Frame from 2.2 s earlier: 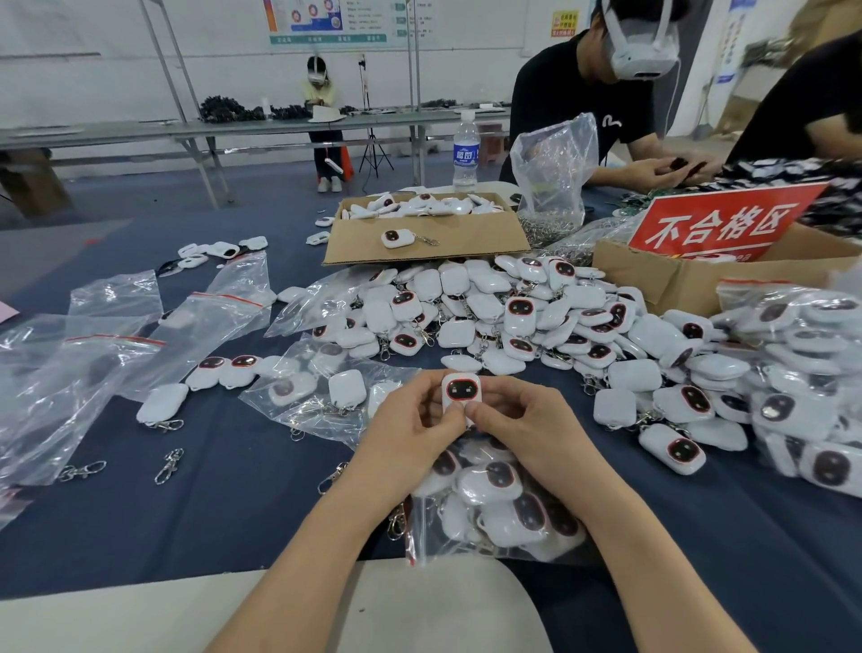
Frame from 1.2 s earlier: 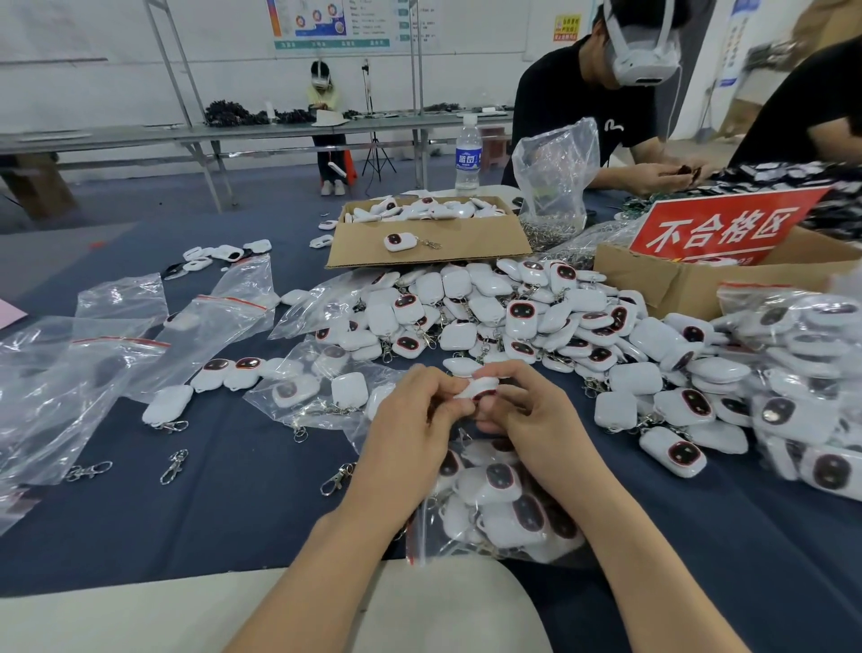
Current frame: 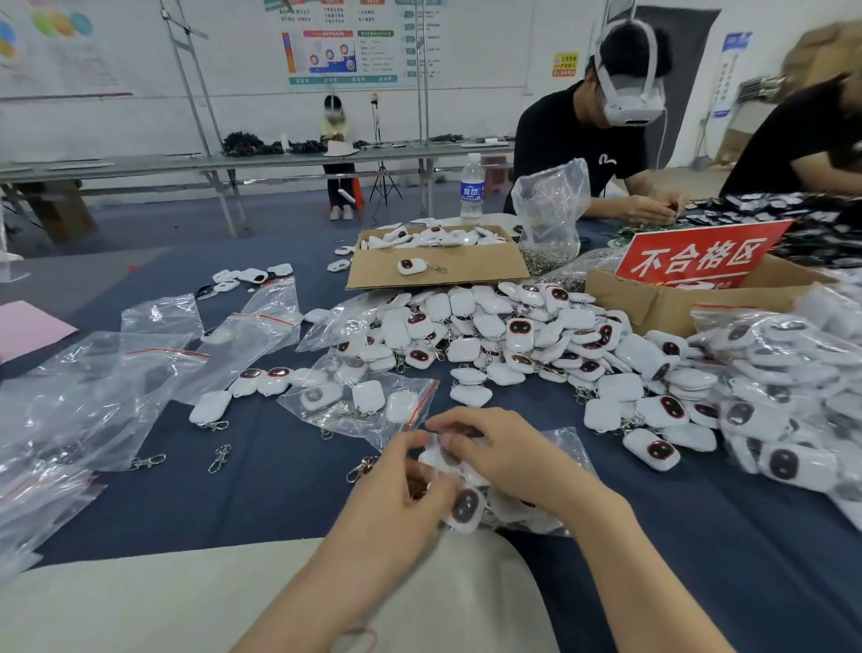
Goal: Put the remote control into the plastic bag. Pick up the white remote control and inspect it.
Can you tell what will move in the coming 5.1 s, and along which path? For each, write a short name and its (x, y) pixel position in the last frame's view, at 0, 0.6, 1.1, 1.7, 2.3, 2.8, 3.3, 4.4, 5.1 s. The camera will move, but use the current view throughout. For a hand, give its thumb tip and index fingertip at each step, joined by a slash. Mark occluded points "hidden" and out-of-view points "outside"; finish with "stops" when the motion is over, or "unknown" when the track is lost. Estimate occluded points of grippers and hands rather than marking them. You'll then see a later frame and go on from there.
white remote control: (505, 374) (505, 374) (505, 374) (474, 370) (456, 376) (453, 386) (454, 388) (456, 389) (461, 390)
left hand: (449, 474)/(443, 441) (406, 388)/(419, 375) (499, 383)/(491, 355) (472, 378)/(458, 412) (449, 369)/(464, 370) (448, 379)/(454, 373) (449, 381)/(453, 379) (462, 399)/(459, 373) (459, 401)/(462, 384)
right hand: (448, 433)/(423, 424) (526, 371)/(528, 358) (523, 378)/(527, 364) (492, 366)/(488, 350) (465, 367)/(460, 349) (463, 377)/(456, 364) (462, 380)/(455, 368) (469, 382)/(459, 370) (471, 381)/(465, 386)

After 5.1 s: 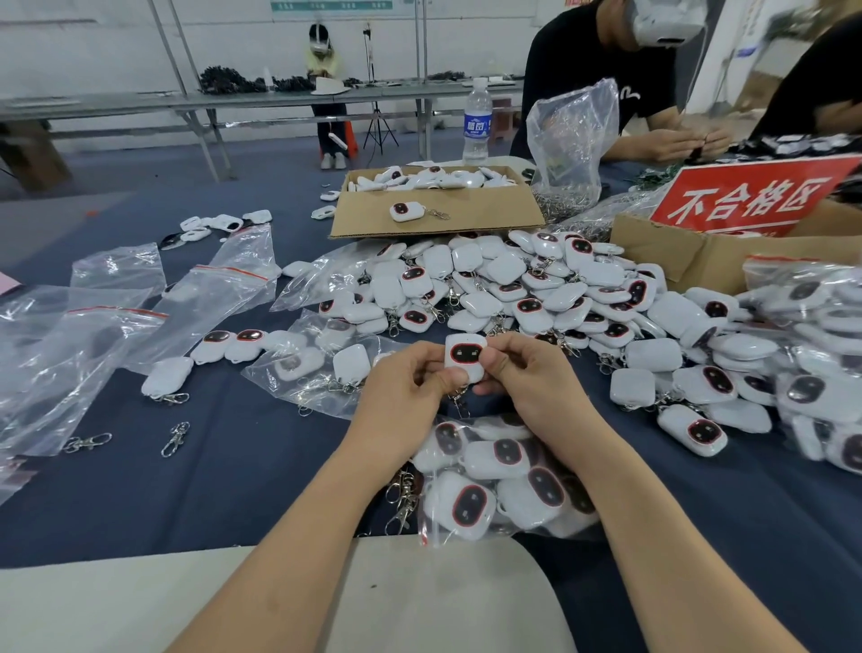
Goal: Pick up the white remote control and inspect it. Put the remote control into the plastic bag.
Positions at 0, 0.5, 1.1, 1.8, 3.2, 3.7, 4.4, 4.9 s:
white remote control: (465, 358) (463, 349) (460, 351) (452, 331) (479, 447) stops
white remote control: hidden hidden hidden hidden (463, 362) (463, 362) (467, 358) (445, 327)
left hand: (462, 371)/(466, 352) (453, 347)/(467, 330) (448, 361)/(464, 342) (455, 344)/(464, 333) (454, 447)/(448, 459) (410, 355)/(421, 353) (456, 374)/(453, 345) (456, 329)/(460, 295)
right hand: (477, 347)/(471, 354) (477, 348)/(465, 327) (468, 359)/(464, 332) (467, 353)/(462, 337) (447, 407)/(428, 405) (478, 347)/(470, 345) (476, 371)/(472, 346) (458, 309)/(450, 302)

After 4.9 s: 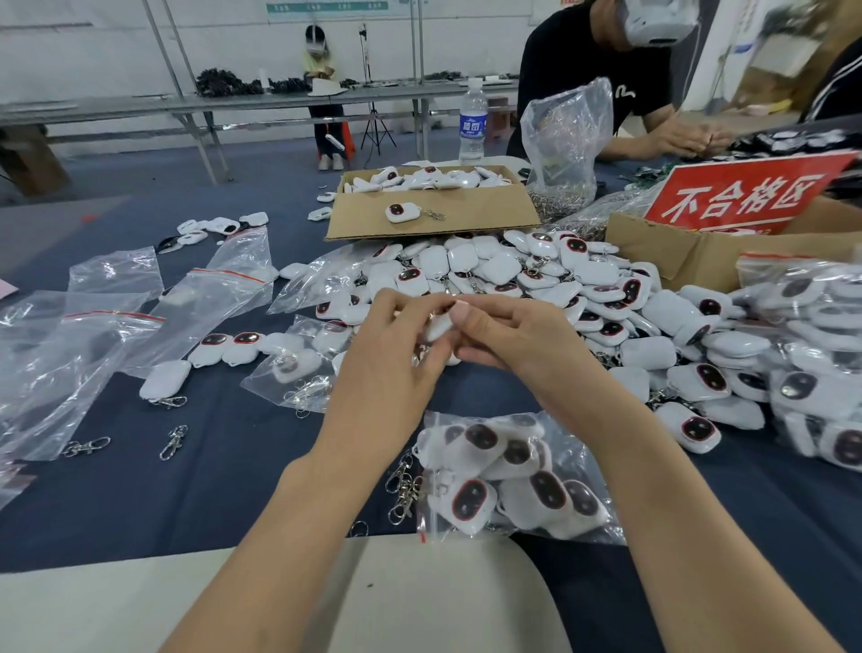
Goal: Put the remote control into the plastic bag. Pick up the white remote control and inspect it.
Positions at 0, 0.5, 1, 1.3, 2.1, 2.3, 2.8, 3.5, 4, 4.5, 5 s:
white remote control: (439, 327) (450, 319) (446, 314) (451, 313) (446, 312) (450, 311) (448, 321) (452, 317) (386, 451) (486, 479) hidden
clear zip bag of remote controls: (509, 477) (509, 477) (509, 477) (509, 477) (509, 477) (509, 477) (509, 477) (509, 477) (517, 480) (537, 490) (544, 380)
left hand: (451, 329)/(454, 295) (446, 308)/(449, 306) (438, 305)/(447, 301) (444, 305)/(453, 302) (448, 323)/(451, 297) (447, 318)/(453, 296) (444, 319)/(451, 315) (434, 309)/(459, 306) (377, 432)/(388, 436) (444, 447)/(452, 408) (448, 320)/(477, 256)
right hand: (452, 310)/(444, 302) (456, 316)/(449, 288) (453, 307)/(441, 290) (457, 307)/(448, 294) (453, 310)/(447, 287) (457, 308)/(451, 285) (456, 320)/(450, 298) (469, 309)/(451, 303) (434, 395)/(437, 403) (437, 426)/(437, 436) (504, 267)/(501, 280)

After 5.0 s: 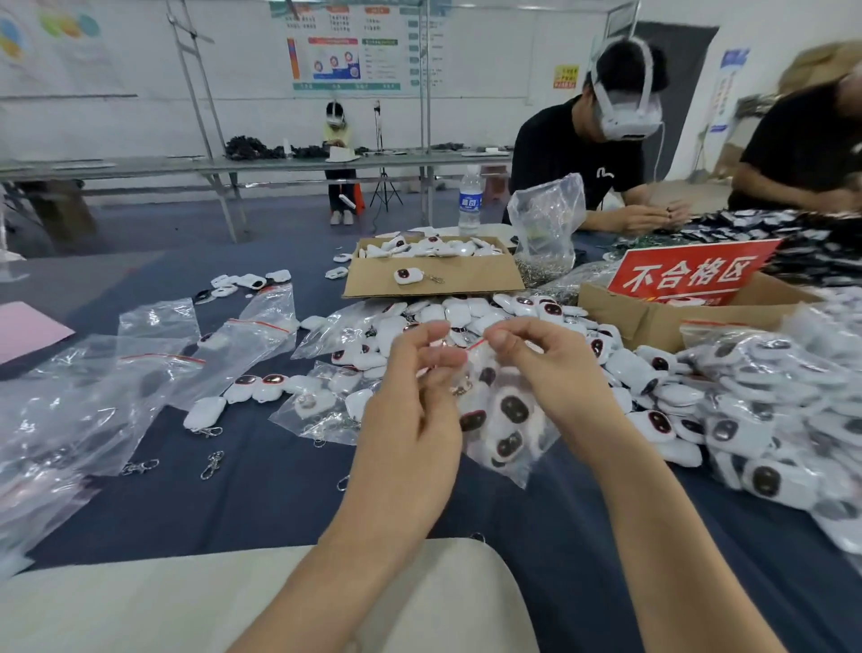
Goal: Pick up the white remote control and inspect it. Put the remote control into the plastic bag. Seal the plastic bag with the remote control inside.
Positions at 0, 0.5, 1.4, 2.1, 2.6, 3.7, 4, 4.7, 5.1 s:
clear zip bag of remote controls: (501, 411) (469, 436) (347, 633) (359, 474) stops
left hand: (440, 369)/(460, 327) (421, 400)/(420, 385) (263, 390)/(233, 310) (290, 431)/(275, 388) (294, 432)/(316, 425) (303, 433)/(323, 435) stops
right hand: (484, 331)/(480, 341) (488, 292)/(480, 302) (472, 349)/(444, 366) (418, 400)/(405, 412) (419, 384)/(411, 401) (411, 395)/(410, 429) (406, 411)/(392, 421) (397, 413)/(385, 426) (400, 405)/(389, 432)

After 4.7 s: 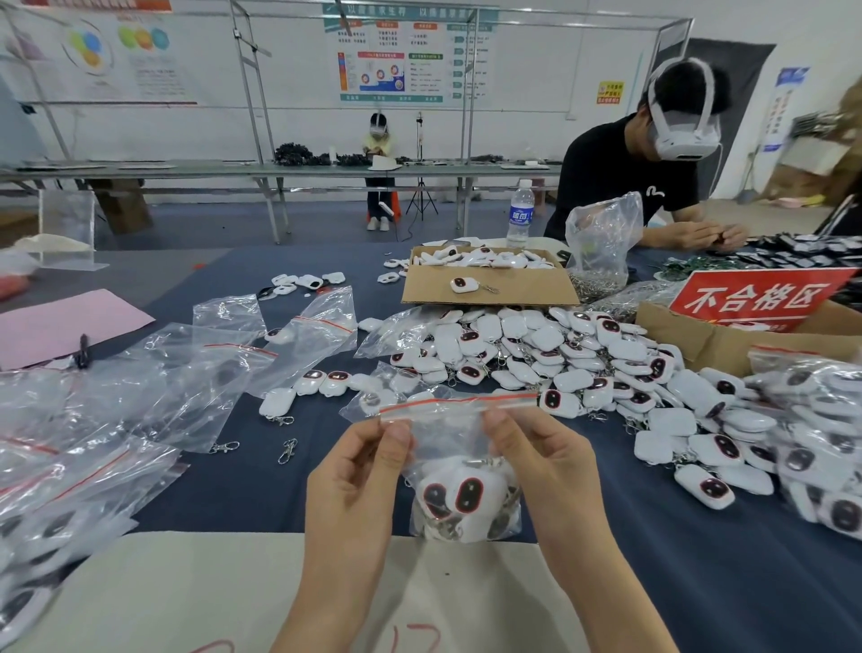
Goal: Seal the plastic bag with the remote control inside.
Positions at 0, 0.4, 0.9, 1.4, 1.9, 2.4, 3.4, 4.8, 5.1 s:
clear zip bag of remote controls: (462, 467) (464, 470) (463, 471) (462, 476) (462, 480) (460, 485) (460, 489) (476, 484) (477, 482)
left hand: (400, 429)/(414, 428) (405, 427)/(420, 430) (403, 429)/(420, 433) (408, 430)/(423, 431) (421, 434)/(439, 429) (434, 441)/(448, 431) (429, 442)/(437, 446) (475, 422)/(478, 417) (463, 412)/(456, 429)
right hand: (491, 414)/(475, 426) (489, 407)/(479, 432) (487, 415)/(472, 426) (478, 416)/(463, 415) (466, 428)/(455, 423) (458, 436)/(450, 434) (459, 436)/(451, 435) (486, 422)/(473, 426) (495, 402)/(479, 424)

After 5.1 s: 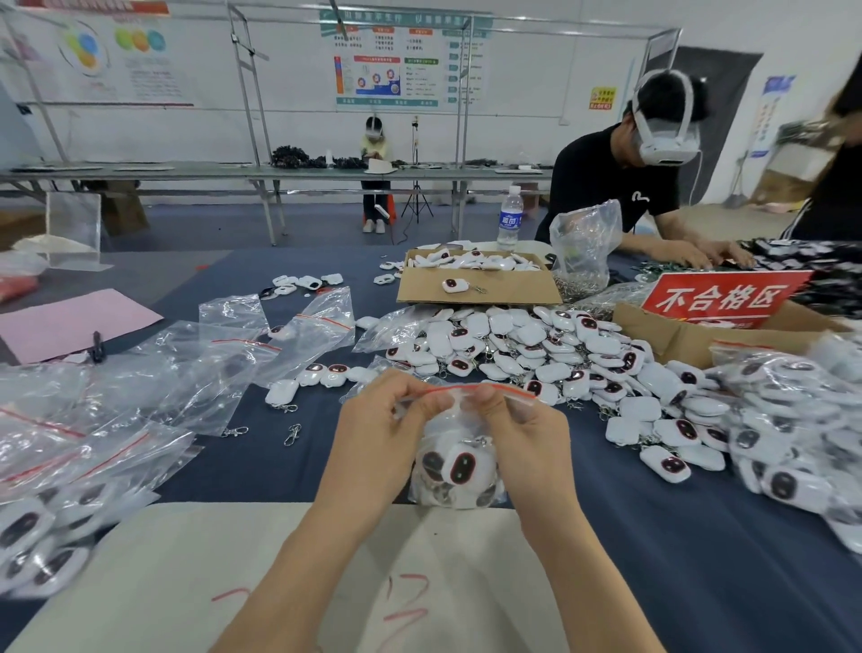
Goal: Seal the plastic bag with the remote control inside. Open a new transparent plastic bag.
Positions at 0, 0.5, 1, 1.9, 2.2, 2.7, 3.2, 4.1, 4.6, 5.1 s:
clear zip bag of remote controls: (459, 448) (500, 458) (531, 460) (516, 448) (574, 453) (840, 400) (794, 389) stops
empty clear zip bag: (299, 345) (299, 345) (299, 345) (299, 345) (299, 345) (299, 345) (299, 345) (299, 345) (326, 316) (410, 452)
left hand: (449, 392)/(442, 406) (460, 382)/(469, 391) (519, 426)/(529, 458) (482, 421)/(504, 424) (554, 415)/(578, 427) (773, 392)/(794, 392) (615, 397)/(635, 400) (269, 406)/(258, 389) (271, 359)/(290, 351) (412, 361)/(423, 343)
right hand: (476, 385)/(462, 403) (566, 366)/(508, 394) (598, 361)/(549, 367) (537, 457)/(517, 421) (605, 451)/(578, 429) outside (722, 387)/(712, 384) (373, 424)/(353, 417) (383, 377)/(370, 375) (451, 376)/(437, 381)

